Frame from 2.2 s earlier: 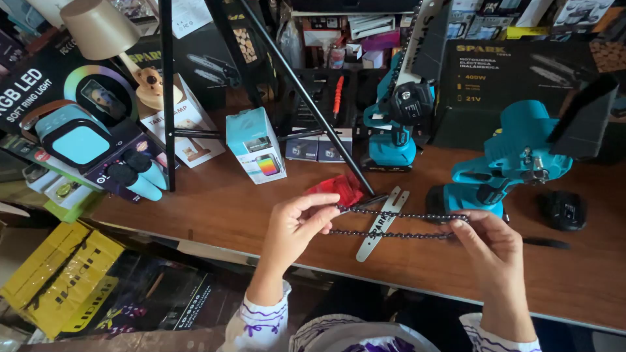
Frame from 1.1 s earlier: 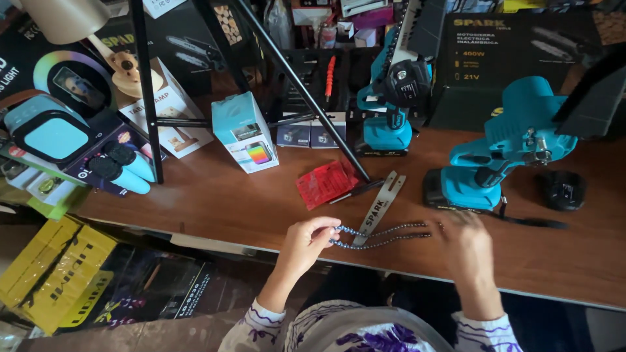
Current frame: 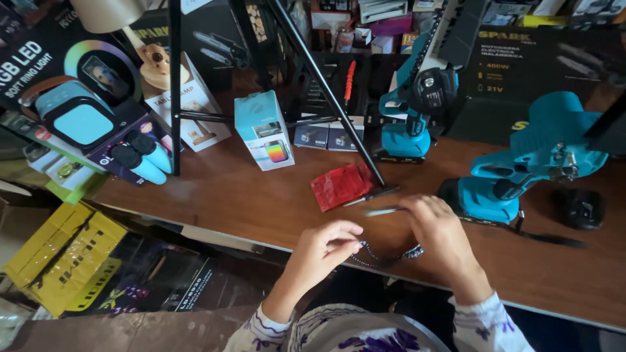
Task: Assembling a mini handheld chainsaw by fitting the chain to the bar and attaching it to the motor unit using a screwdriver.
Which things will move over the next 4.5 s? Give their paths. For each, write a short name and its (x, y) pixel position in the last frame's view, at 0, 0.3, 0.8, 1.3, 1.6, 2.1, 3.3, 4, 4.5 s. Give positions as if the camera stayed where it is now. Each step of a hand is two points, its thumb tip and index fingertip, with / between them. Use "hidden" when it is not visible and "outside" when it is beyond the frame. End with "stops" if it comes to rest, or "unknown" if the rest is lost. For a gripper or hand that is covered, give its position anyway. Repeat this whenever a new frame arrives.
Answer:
dark saw chain loop: (381, 260) (383, 239) (433, 202) (432, 235) (452, 219) (443, 245) (462, 237) (465, 241) (451, 245)
silver SPARK guide bar: (389, 210) (428, 228) (422, 237) (431, 238) (434, 236) (440, 238) (439, 250) (444, 254) (437, 248)
left hand: (358, 247)/(361, 233) (389, 218)/(386, 191) (442, 184)/(454, 156) (459, 200)/(473, 169) (448, 213)/(479, 175) (455, 224)/(472, 190) (450, 239)/(443, 234) (445, 234)/(437, 229) (443, 232)/(437, 225)
right hand: (412, 213)/(401, 204) (432, 242)/(433, 230) (430, 251)/(427, 239) (437, 251)/(435, 235) (440, 251)/(440, 234) (443, 253)/(445, 236) (460, 248)/(469, 227) (467, 253)/(468, 235) (454, 255)/(454, 238)

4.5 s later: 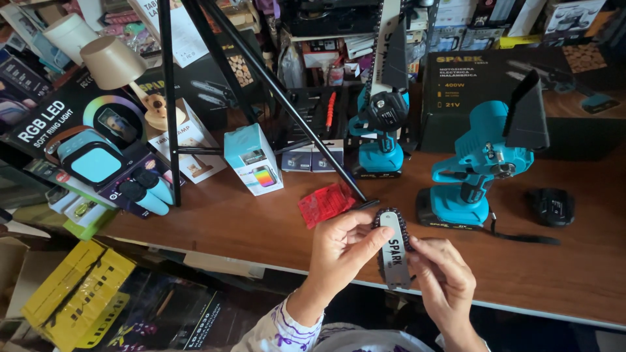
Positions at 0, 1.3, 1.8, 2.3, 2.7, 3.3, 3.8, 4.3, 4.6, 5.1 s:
dark saw chain loop: (405, 246) (398, 238) (402, 241) (424, 235) (426, 220) (410, 199) (426, 187) (435, 195) (448, 201) (454, 199)
silver SPARK guide bar: (394, 250) (384, 239) (389, 242) (411, 233) (413, 217) (398, 195) (412, 185) (421, 192) (434, 197) (441, 196)
left hand: (391, 233)/(387, 228) (384, 227)/(381, 217) (391, 234)/(390, 222) (394, 238)/(392, 221) (389, 231)/(386, 209) (366, 214)/(364, 186) (373, 220)/(373, 203) (371, 231)/(376, 214) (377, 240)/(376, 218) (388, 236)/(396, 217)
right hand: (415, 258)/(412, 241) (396, 262)/(394, 253) (392, 261)/(394, 259) (412, 256)/(411, 251) (419, 250)/(426, 240) (407, 229)/(409, 225) (416, 224)/(423, 211) (419, 230)/(425, 219) (430, 237)/(437, 222) (438, 236)/(447, 219)

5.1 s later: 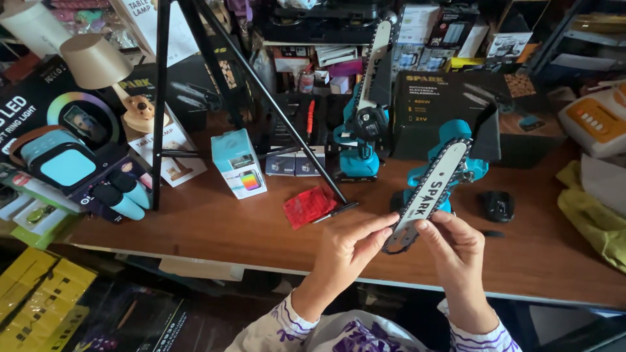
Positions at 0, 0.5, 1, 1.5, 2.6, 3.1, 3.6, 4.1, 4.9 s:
dark saw chain loop: (439, 198) (435, 191) (436, 196) (443, 207) (406, 224) (387, 228) (385, 229) (393, 232) (392, 233)
silver SPARK guide bar: (428, 196) (425, 188) (426, 191) (429, 204) (395, 221) (380, 225) (379, 227) (387, 231) (385, 231)
left hand: (388, 230)/(396, 213) (386, 232)/(387, 223) (395, 235)/(391, 227) (404, 244)/(404, 234) (388, 265)/(385, 263) (378, 254)/(373, 250) (379, 251)/(365, 238) (381, 256)/(372, 243) (372, 255)/(371, 245)
right hand: (423, 230)/(430, 215) (420, 226)/(427, 211) (419, 229)/(427, 215) (424, 236)/(430, 228) (397, 243)/(394, 237) (382, 234)/(390, 224) (380, 238)/(389, 231) (379, 271)/(391, 242) (380, 266)/(390, 244)

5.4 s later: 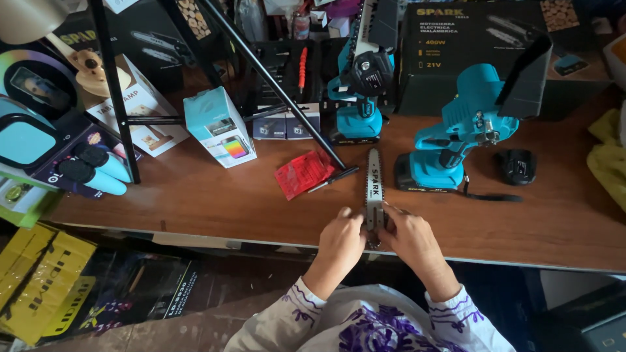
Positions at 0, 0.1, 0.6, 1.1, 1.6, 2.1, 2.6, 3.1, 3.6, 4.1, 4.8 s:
black plastic side cover: (517, 166) (517, 166) (517, 166) (517, 166) (517, 166) (517, 166) (515, 169) (536, 164) (415, 224) (338, 209) (328, 202)
teal chainsaw motor unit without bar: (468, 124) (468, 124) (468, 124) (468, 124) (468, 124) (468, 124) (468, 124) (468, 124) (468, 124) (468, 124) (541, 170)
left hand: (361, 230)/(360, 224) (362, 232)/(359, 226) (363, 234)/(361, 222) (363, 230)/(360, 223) (360, 220)/(358, 218) (339, 210)/(336, 227) (351, 215)/(339, 229) (361, 217)/(347, 233) (381, 234)/(369, 216) (338, 211)/(321, 225) (328, 205)/(321, 214)
right hand: (376, 232)/(380, 206) (378, 232)/(381, 206) (377, 229)/(380, 203) (376, 227)/(381, 199) (407, 213)/(415, 217) (433, 212)/(448, 211) (494, 172)/(556, 165) (503, 177)/(570, 157) (393, 238)/(413, 217) (436, 176)/(488, 153) (491, 201)/(514, 184)

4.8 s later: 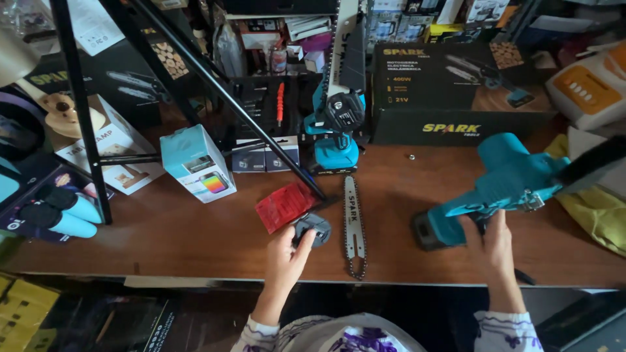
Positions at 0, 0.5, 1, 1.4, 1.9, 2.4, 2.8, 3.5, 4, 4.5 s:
black plastic side cover: (312, 231) (385, 189) (395, 187) (395, 187) (395, 187) (395, 187) hidden hidden hidden hidden
teal chainsaw motor unit without bar: (504, 191) (440, 189) (430, 192) (438, 190) (437, 190) (427, 191) (429, 195) stops
black-handled screwdriver: (318, 206) (318, 206) (318, 206) (318, 206) (343, 199) (381, 187) (442, 184) (444, 189) (449, 190) (446, 185)
left hand: (312, 233)/(305, 242) (388, 186)/(379, 175) (372, 173)/(370, 166) (296, 219)/(292, 210) (311, 213)/(317, 212) (401, 207)/(400, 178) (458, 201)/(456, 181) (460, 204)/(465, 185) (467, 203)/(470, 186) (468, 198)/(470, 185)
right hand: (464, 220)/(483, 203) (410, 218)/(415, 205) (405, 221)/(426, 198) (417, 229)/(439, 206) (414, 228)/(440, 206) (400, 227)/(424, 201) stops

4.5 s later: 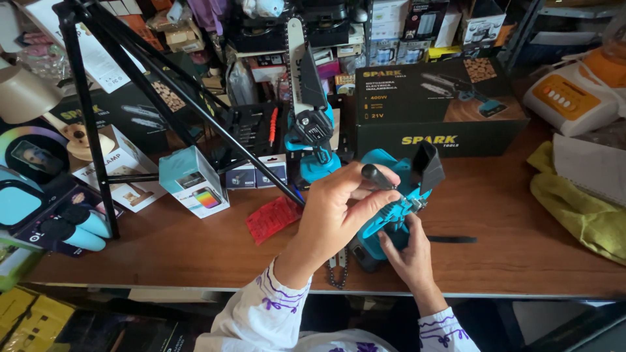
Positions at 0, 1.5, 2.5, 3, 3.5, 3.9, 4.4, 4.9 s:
teal chainsaw motor unit without bar: (395, 203) (395, 205) (395, 207) (394, 206) (394, 205) (408, 204) (401, 205) (402, 204)
black-handled screwdriver: (382, 183) (385, 183) (381, 190) (380, 187) (383, 180) (383, 174) (384, 169) (387, 167)
left hand: (394, 191)/(395, 180) (403, 189)/(394, 176) (405, 196)/(389, 185) (400, 196)/(400, 175) (389, 193)/(394, 166) (399, 190)/(401, 185) (391, 174)/(403, 185) (403, 169)/(409, 161)

